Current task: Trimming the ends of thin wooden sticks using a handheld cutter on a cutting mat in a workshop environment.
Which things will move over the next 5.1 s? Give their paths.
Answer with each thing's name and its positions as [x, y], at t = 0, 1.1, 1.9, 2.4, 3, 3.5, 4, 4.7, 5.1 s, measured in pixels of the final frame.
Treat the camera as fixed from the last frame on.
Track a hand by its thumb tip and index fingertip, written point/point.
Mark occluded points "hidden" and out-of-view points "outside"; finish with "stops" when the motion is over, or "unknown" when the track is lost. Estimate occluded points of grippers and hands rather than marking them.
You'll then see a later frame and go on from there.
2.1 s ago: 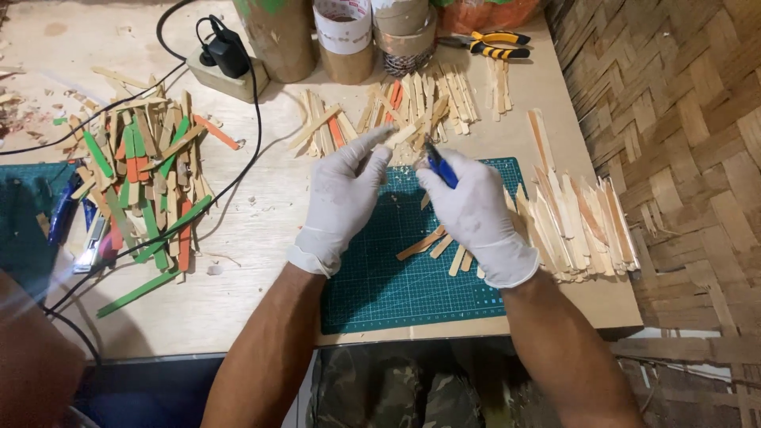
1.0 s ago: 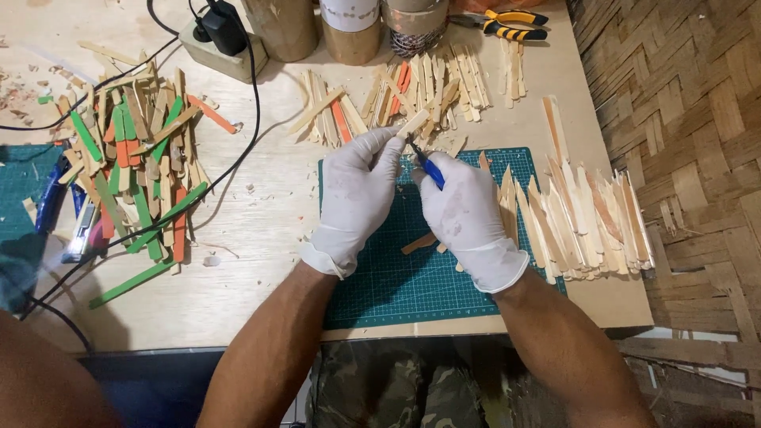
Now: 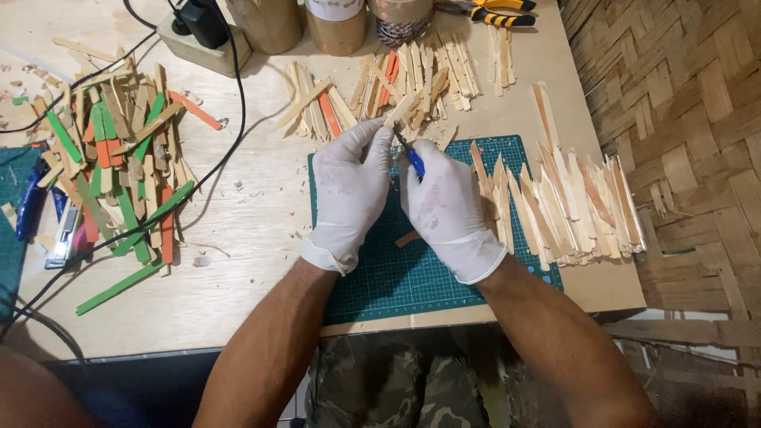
blue-handled flush cutter: [413, 157] [437, 161] [435, 168] [436, 170] [433, 169] [427, 165] [433, 156] [460, 138] [458, 144]
thin pale wooden stick: [396, 117] [399, 134] [397, 153] [401, 159] [399, 159] [396, 155] [398, 148] [414, 144] [412, 150]
left hand: [388, 126]/[389, 116] [396, 141]/[400, 129] [386, 159]/[394, 151] [389, 164]/[398, 156] [386, 166]/[394, 158] [380, 166]/[390, 157] [386, 153]/[394, 144] [404, 153]/[405, 149] [406, 156]/[410, 158]
right hand: [407, 159]/[405, 157] [430, 157]/[426, 151] [430, 164]/[420, 151] [433, 167]/[423, 156] [423, 170]/[427, 167] [421, 169]/[429, 161] [423, 155]/[431, 150] [411, 145]/[419, 126] [417, 145]/[422, 136]

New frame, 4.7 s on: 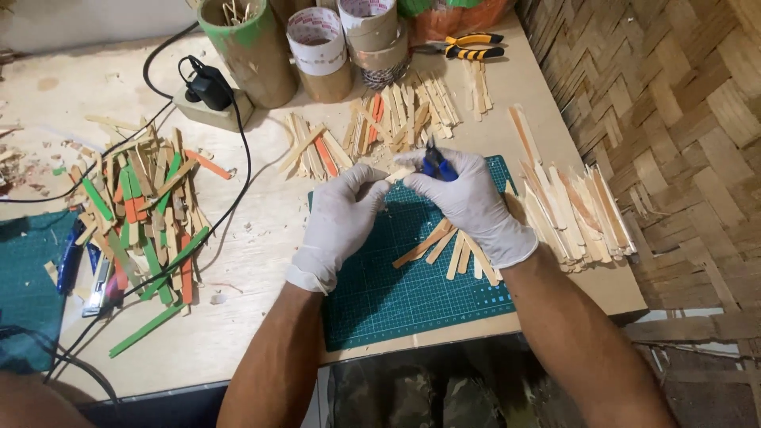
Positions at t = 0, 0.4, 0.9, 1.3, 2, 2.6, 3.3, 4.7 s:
blue-handled flush cutter: [438, 165] [436, 171] [445, 153] [479, 133] [476, 131] [464, 140] [433, 170] [408, 191]
thin pale wooden stick: [397, 175] [396, 180] [399, 170] [403, 153] [402, 161] [404, 173] [385, 139] [388, 142]
left hand: [389, 183]/[391, 180] [391, 187]/[396, 187] [391, 181]/[397, 164] [376, 173]/[377, 144] [382, 186]/[382, 156] [385, 187]/[391, 182] [370, 166]/[373, 169] [382, 167]/[387, 171]
right hand: [395, 176]/[399, 159] [400, 176]/[403, 168] [405, 165]/[416, 164] [433, 139]/[443, 135] [430, 143]/[439, 141] [420, 156]/[430, 156] [411, 167]/[414, 170] [397, 190]/[403, 188]

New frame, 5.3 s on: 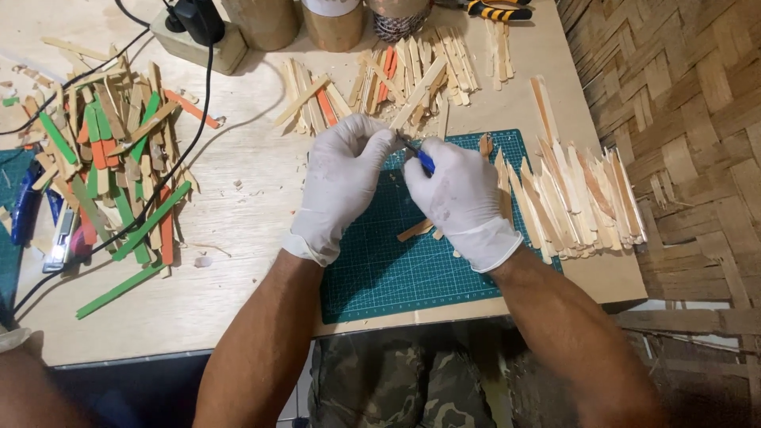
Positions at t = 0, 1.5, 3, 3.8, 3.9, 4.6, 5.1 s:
thin pale wooden stick: [413, 100] [411, 129] [407, 134] [406, 141] stops
left hand: [395, 132]/[402, 134] [401, 153]/[395, 158] [403, 161]/[396, 163] [399, 164]/[399, 167] [400, 164]/[399, 167] [401, 167]/[398, 171] [398, 168]/[398, 174]
right hand: [418, 157]/[425, 171] [412, 166]/[422, 160] [414, 164]/[417, 157] [409, 172]/[415, 163] [411, 172]/[416, 163] [414, 175]/[420, 167] [417, 165]/[428, 163]

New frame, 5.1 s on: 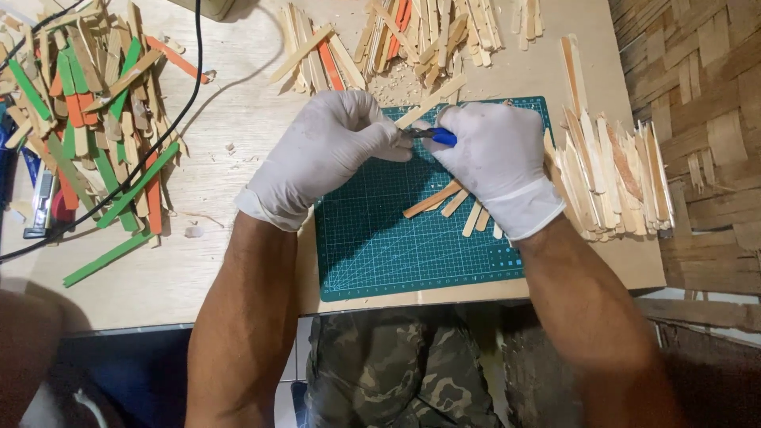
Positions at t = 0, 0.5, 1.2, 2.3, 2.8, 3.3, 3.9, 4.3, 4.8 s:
blue-handled flush cutter: [439, 136] [436, 135] [523, 66] [540, 57] [521, 64] [526, 69] [505, 102] [509, 101] [498, 85]
thin pale wooden stick: [424, 106] [422, 106] [438, 100] [443, 83] [440, 90] [429, 81] [433, 97] stops
left hand: [408, 136]/[408, 142] [406, 138]/[408, 145] [414, 123]/[411, 132] [415, 100]/[409, 69] [423, 113]/[428, 81] [404, 104]/[412, 97] [414, 117]/[422, 106] [416, 115]/[419, 107] [413, 113]/[420, 99]
right hand: [429, 133]/[441, 131] [428, 131]/[439, 126] [462, 67]/[466, 68] [486, 54]/[488, 66] [463, 64]/[474, 75] [461, 71]/[470, 53] [440, 95]/[452, 70] [446, 92]/[460, 74] [442, 96]/[451, 82]

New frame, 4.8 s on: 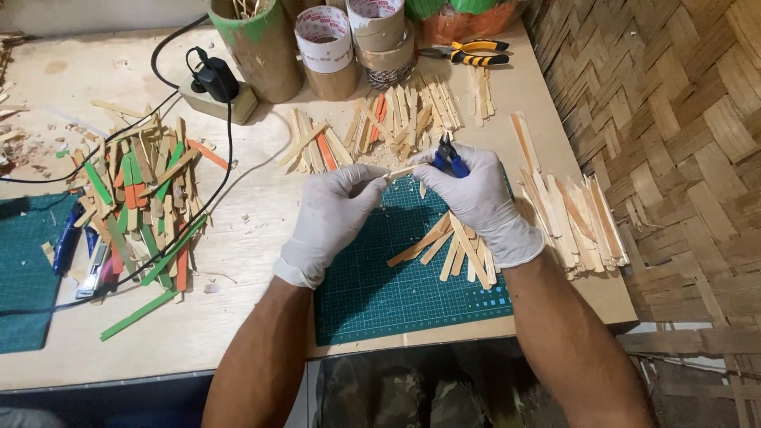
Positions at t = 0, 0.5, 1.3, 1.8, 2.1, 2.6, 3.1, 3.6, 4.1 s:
blue-handled flush cutter: [451, 158] [468, 142] [461, 152] [464, 144] [466, 139] [470, 130] [440, 144] stops
thin pale wooden stick: [400, 172] [394, 154] [352, 144] [374, 143] [375, 142] [386, 150] [406, 167] stops
left hand: [386, 184]/[391, 172] [378, 168]/[351, 124] [381, 147]/[384, 160] [392, 160]/[392, 166] [391, 160]/[394, 162] [401, 168]/[402, 171] [416, 183]/[417, 183] [423, 192]/[423, 179] [421, 189]/[417, 185]
right hand: [408, 169]/[414, 159] [420, 152]/[429, 152] [418, 152]/[425, 156] [525, 317]/[546, 347] [422, 214]/[437, 244] [411, 146]/[417, 149] [404, 153]/[416, 161] [412, 148]/[426, 157] [409, 149]/[422, 152]

